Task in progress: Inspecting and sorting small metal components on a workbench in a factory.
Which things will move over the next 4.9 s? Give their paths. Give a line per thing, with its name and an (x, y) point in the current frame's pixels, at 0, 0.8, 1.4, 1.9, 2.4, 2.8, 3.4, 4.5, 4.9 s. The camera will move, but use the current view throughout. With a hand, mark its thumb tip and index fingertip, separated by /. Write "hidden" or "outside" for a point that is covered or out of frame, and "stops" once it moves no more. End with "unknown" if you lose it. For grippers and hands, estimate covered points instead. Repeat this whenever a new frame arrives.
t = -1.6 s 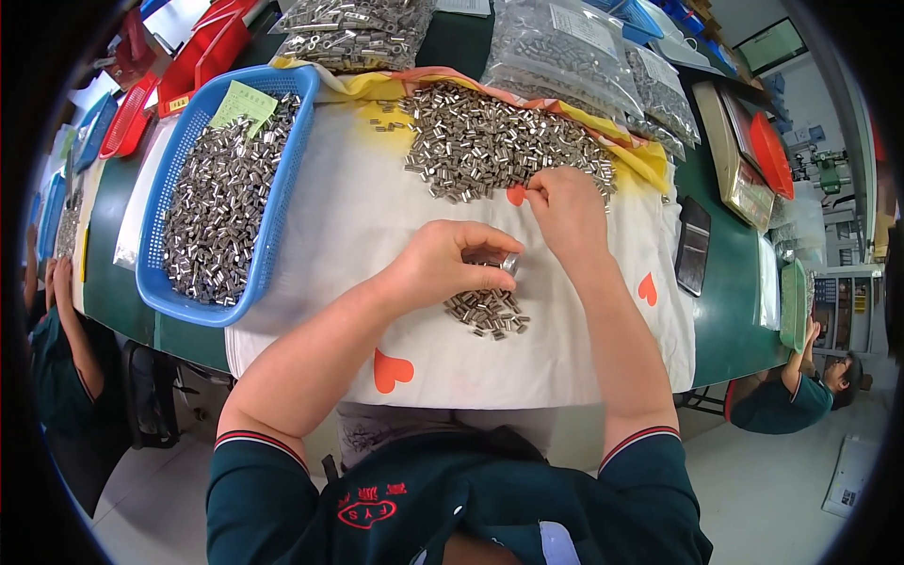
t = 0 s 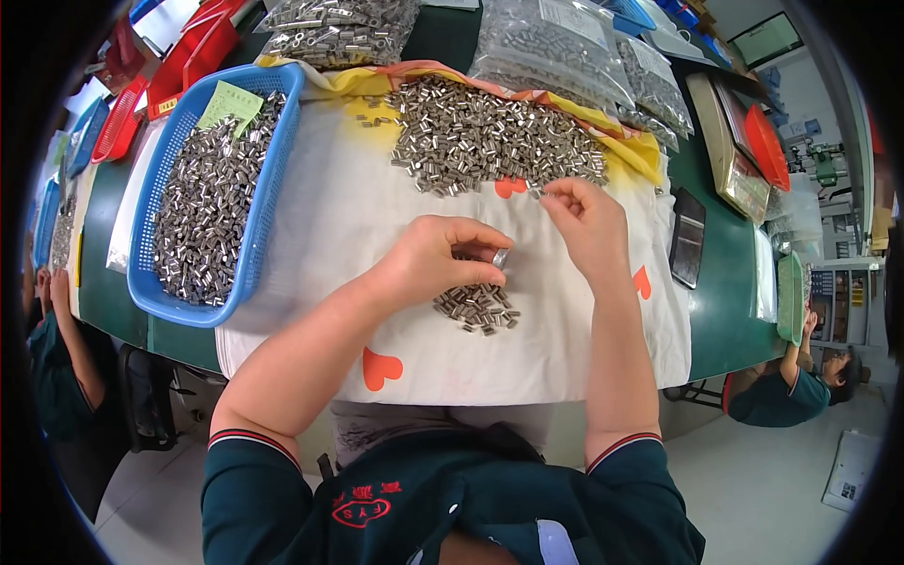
round metal ring gauge: (500, 257) (491, 232) (500, 253) (486, 225) (488, 226) (492, 232) (507, 258) (491, 229) (501, 254)
small metal sleeve: (538, 194) (498, 234) hidden hidden hidden hidden hidden hidden hidden
small metal sleeve: hidden hidden (546, 201) (522, 215) (494, 230) (500, 234) hidden hidden hidden
left hand: (496, 280)/(501, 248) (489, 249)/(494, 223) (490, 270)/(499, 239) (486, 240)/(490, 213) (486, 243)/(487, 218) (492, 248)/(496, 221) (503, 279)/(510, 247) (491, 245)/(492, 216) (497, 269)/(502, 243)
right hand: (538, 211)/(545, 201) (507, 246)/(505, 235) (539, 218)/(541, 209) (535, 221)/(531, 215) (508, 240)/(505, 230) (513, 241)/(512, 231) (530, 193)/(531, 190) (508, 244)/(512, 237) (536, 209)/(536, 196)

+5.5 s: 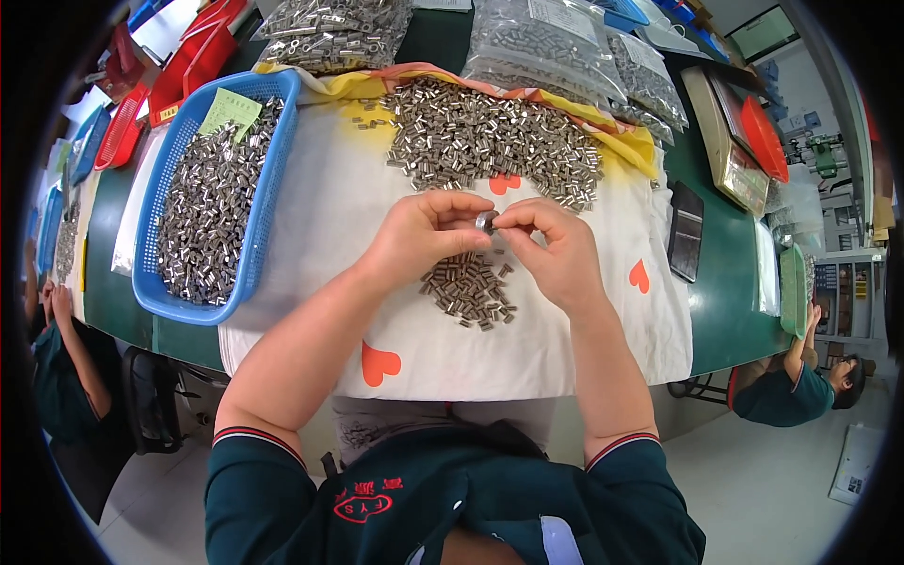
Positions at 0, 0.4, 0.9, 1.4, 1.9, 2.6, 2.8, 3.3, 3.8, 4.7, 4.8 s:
round metal ring gauge: (486, 222) (485, 226) (495, 260) (492, 246) (489, 231) (492, 234) (492, 244) (497, 257) (491, 231) (495, 252) (497, 258)
small metal sleeve: hidden hidden hidden (538, 203) (507, 229) (497, 235) (499, 249) hidden hidden hidden hidden
left hand: (481, 236)/(486, 207) (483, 241)/(487, 215) (492, 277)/(497, 247) unknown
right hand: (510, 232)/(504, 221) (507, 236)/(505, 229) (557, 198)/(554, 191) (549, 210)/(542, 204) (520, 237)/(515, 227) (508, 248)/(507, 238) (510, 257)/(511, 246) (550, 204)/(549, 199) (516, 239)/(515, 233) (521, 245)/(520, 236) (541, 220)/(539, 212)

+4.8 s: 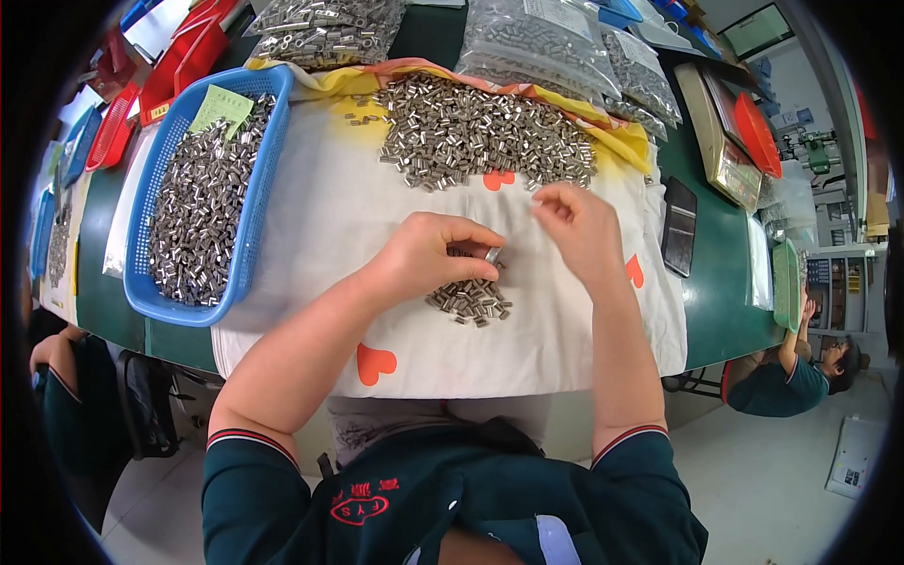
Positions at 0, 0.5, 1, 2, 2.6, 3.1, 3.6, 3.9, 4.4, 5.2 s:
round metal ring gauge: (493, 254) (489, 233) (486, 235) (484, 228) (483, 234) (478, 238) (493, 266) (486, 231) (484, 226) (493, 247)
small metal sleeve: hidden (513, 219) (494, 236) hidden hidden hidden hidden hidden hidden hidden
left hand: (490, 272)/(495, 242) (487, 250)/(492, 225) (485, 252)/(489, 226) (484, 241)/(489, 215) (482, 249)/(485, 224) (478, 252)/(480, 224) (490, 284)/(497, 255) (488, 246)/(492, 222) (483, 241)/(485, 215) (487, 268)/(495, 240)
right hand: (536, 215)/(534, 207) (525, 228)/(526, 224) (500, 249)/(507, 240) (506, 243)/(505, 234) (500, 250)/(505, 245) (500, 252)/(503, 243) (519, 183)/(520, 178) (525, 205)/(524, 201) (500, 237)/(503, 224) (534, 180)/(539, 176)

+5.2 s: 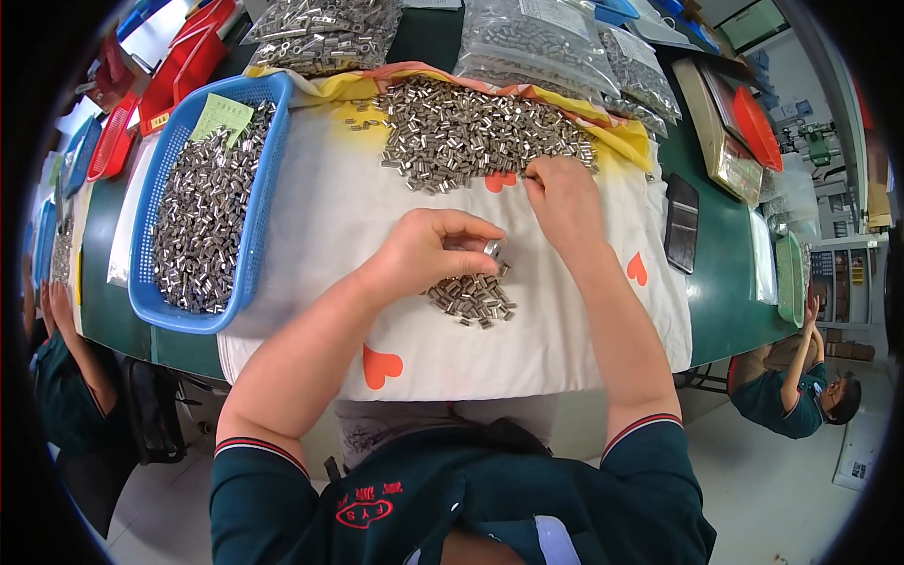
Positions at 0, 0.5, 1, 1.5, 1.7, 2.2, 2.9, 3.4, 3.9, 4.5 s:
round metal ring gauge: (493, 249) (484, 227) (484, 232) (488, 241) (486, 234) (486, 228) (489, 247) (484, 230) (481, 234) (468, 235)
small metal sleeve: (524, 175) (493, 231) (491, 236) hidden hidden hidden hidden hidden hidden hidden
left hand: (488, 270)/(496, 242) (480, 241)/(486, 215) (486, 248)/(488, 222) (484, 258)/(491, 232) (485, 246)/(491, 221) (486, 246)/(487, 220) (488, 264)/(493, 237) (481, 242)/(485, 216) (484, 252)/(486, 227) (462, 254)/(474, 220)
right hand: (533, 180)/(537, 176) (502, 240)/(503, 232) (502, 246)/(504, 234) (535, 192)/(535, 189) (537, 199)/(537, 196) (504, 244)/(503, 233) (527, 185)/(528, 180) (507, 241)/(503, 232) (496, 249)/(506, 241) (483, 259)/(479, 228)

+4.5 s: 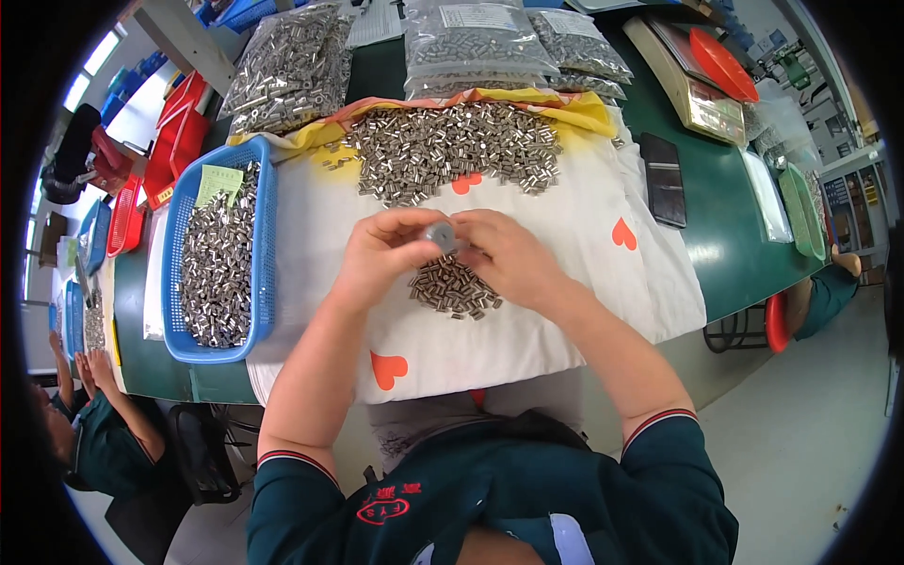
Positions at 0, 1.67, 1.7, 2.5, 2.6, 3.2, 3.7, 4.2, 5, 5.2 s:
round metal ring gauge: (439, 237) (388, 279) stops
handful of small metal sleeves: (460, 287) (455, 299) (455, 300) (462, 261) (447, 256) hidden hidden hidden hidden hidden
bunch of small metal sleeves: hidden (421, 320) (421, 320) (421, 320) (421, 320) (421, 320) (421, 320) (447, 340) (462, 371) (464, 378)
left hand: (440, 256)/(446, 224) (420, 384)/(416, 370) (420, 385)/(416, 371) (413, 429)/(412, 415) (412, 438)/(414, 424) (404, 441)/(408, 427) (467, 401)/(481, 396) (460, 361)/(481, 358) (465, 341)/(494, 336) (472, 344)/(500, 338)
right hand: (465, 257)/(456, 230) (458, 304)/(459, 297) (458, 305)/(459, 298) (435, 239)/(441, 244) (411, 234)/(419, 238) (197, 233)/(218, 220) (442, 260)/(445, 237) (425, 311)/(427, 301) (447, 354)/(446, 345) (453, 370)/(451, 363)

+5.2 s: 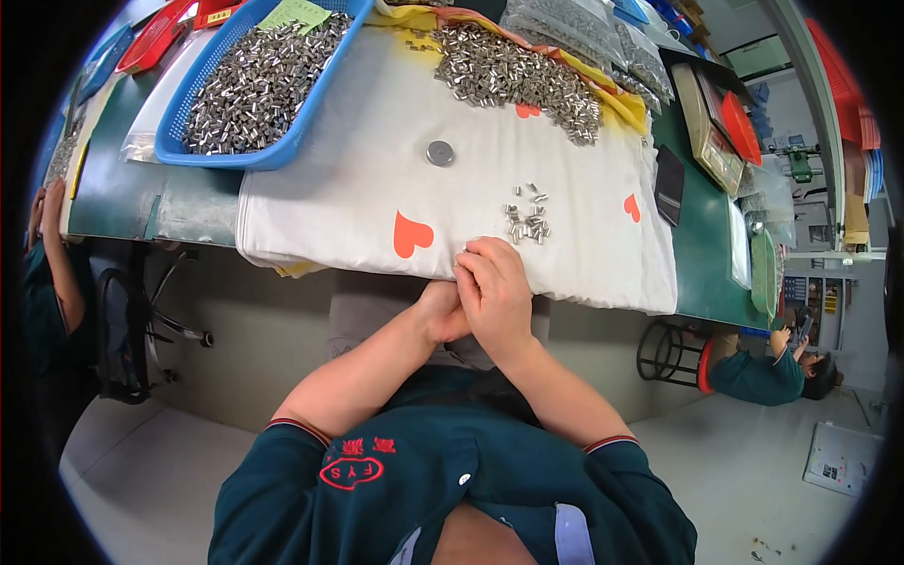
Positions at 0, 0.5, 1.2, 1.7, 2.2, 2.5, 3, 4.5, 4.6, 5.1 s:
bunch of small metal sleeves: (478, 275) (472, 297) (478, 299) (498, 304) (504, 307) (497, 299) (505, 310) hidden hidden hidden
left hand: (471, 259)/(500, 262) (472, 262)/(507, 267) (476, 264)/(506, 268) (498, 273)/(528, 280) (500, 273)/(526, 279) (506, 275)/(539, 287) (509, 276)/(534, 287) (272, 72)/(275, 53) (268, 66)/(272, 49) (398, 125)/(415, 101)
right hand: (464, 267)/(467, 257) (495, 303)/(495, 288) (502, 206)/(513, 187) (520, 242)/(522, 233) (510, 277)/(513, 267) (505, 318)/(505, 303) (524, 323)/(523, 299) (598, 267)/(594, 251) (594, 266)/(590, 251) (571, 247)/(565, 233)

